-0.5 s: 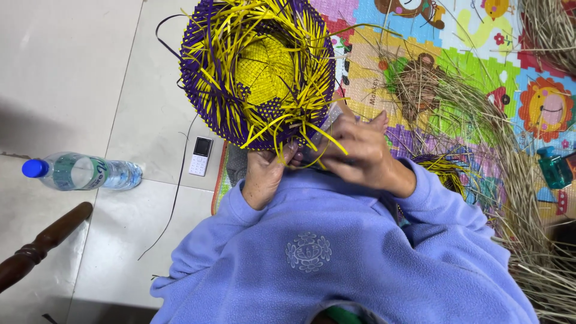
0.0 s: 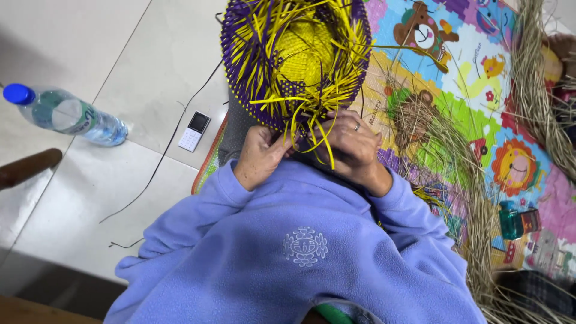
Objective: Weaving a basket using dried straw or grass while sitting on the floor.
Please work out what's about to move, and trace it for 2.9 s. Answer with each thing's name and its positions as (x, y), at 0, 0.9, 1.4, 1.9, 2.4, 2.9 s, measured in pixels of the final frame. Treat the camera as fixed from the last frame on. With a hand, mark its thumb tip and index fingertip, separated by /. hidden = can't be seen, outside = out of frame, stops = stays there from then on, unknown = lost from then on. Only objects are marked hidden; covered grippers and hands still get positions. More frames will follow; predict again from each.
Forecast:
left hand: (297, 134)/(294, 148) (302, 134)/(301, 147) (306, 130)/(305, 144) (308, 132)/(307, 146) (308, 133)/(304, 150) (310, 135)/(310, 130)

